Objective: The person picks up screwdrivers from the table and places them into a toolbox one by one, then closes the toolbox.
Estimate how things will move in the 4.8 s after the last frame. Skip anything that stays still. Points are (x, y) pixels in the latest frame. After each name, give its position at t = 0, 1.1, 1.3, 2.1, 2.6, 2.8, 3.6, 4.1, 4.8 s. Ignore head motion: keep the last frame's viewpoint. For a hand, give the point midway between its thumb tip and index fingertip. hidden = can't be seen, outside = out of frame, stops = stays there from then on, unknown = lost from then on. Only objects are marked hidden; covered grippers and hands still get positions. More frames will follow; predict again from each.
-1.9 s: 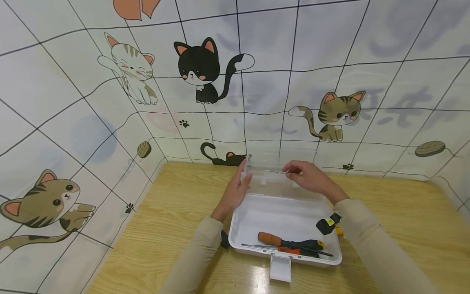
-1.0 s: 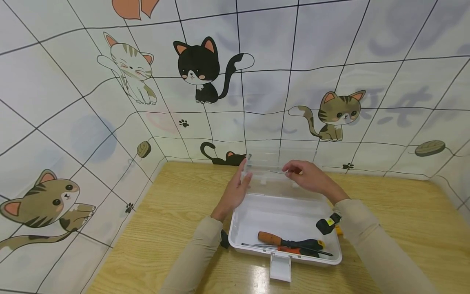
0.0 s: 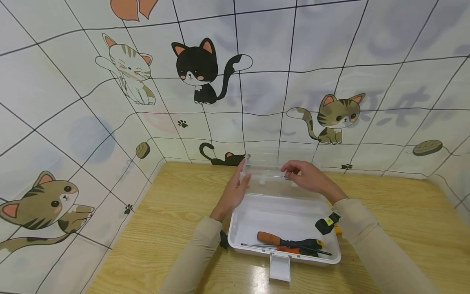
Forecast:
right hand: (287, 174) (292, 170) (294, 170) (311, 172) (328, 180) (333, 186) (345, 210) (349, 218) (351, 224)

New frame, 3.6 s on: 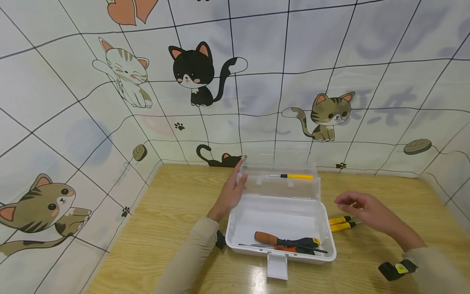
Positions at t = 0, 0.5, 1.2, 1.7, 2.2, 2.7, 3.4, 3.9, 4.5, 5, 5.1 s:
small yellow screwdriver: (348, 225) (348, 225) (348, 225) (348, 225) (350, 225) (348, 233) (353, 234) stops
right hand: (340, 204) (344, 212) (346, 219) (348, 222) (347, 227) (345, 232) stops

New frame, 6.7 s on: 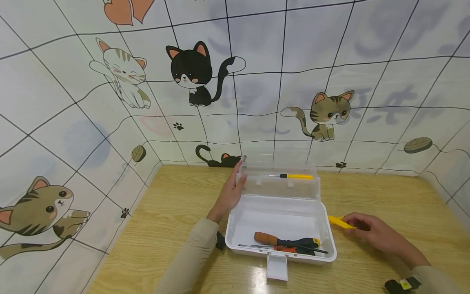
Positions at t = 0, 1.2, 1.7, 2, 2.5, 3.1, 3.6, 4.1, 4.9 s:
small yellow screwdriver: (349, 227) (353, 217) (352, 213) (352, 209) (351, 204) (349, 199) (346, 197) (344, 194) (338, 189)
right hand: (345, 227) (351, 218) (352, 213) (351, 209) (350, 203) (348, 200) (345, 198) (341, 194) (336, 189)

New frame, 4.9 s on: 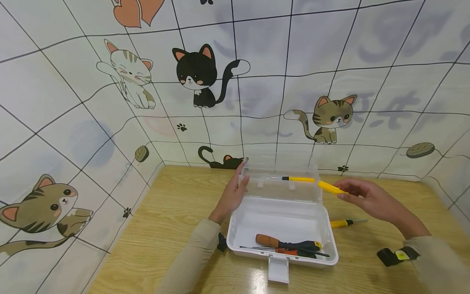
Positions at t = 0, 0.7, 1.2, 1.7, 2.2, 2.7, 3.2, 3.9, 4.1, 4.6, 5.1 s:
small yellow screwdriver: (340, 192) (332, 185) (324, 180) (316, 174) (308, 170) (302, 168) (295, 169) (291, 170) stops
right hand: (338, 192) (330, 187) (323, 181) (315, 175) (306, 171) (301, 169) (294, 171) (288, 171) (287, 172) stops

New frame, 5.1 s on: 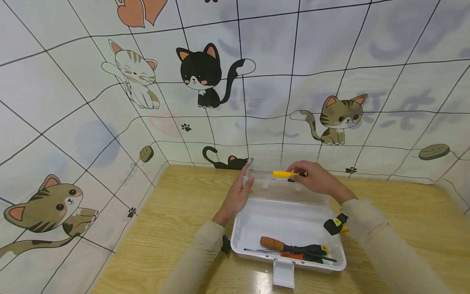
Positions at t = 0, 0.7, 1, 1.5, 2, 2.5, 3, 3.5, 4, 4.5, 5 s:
small yellow screwdriver: (345, 229) (345, 229) (345, 229) (345, 229) (345, 229) (345, 229) (345, 229) (345, 229) (345, 229) (365, 232) (365, 230)
right hand: (292, 176) (294, 176) (294, 175) (298, 172) (321, 172) (350, 179) (363, 189) (361, 203) (355, 213) (351, 223) (352, 226)

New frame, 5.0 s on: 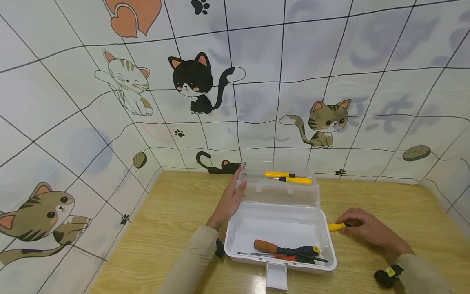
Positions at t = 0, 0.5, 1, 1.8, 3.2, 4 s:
small yellow screwdriver: (344, 225) (345, 224) (346, 223) (346, 221) (352, 209) (352, 200)
right hand: (342, 226) (341, 224) (341, 224) (340, 221) (354, 209) (356, 199)

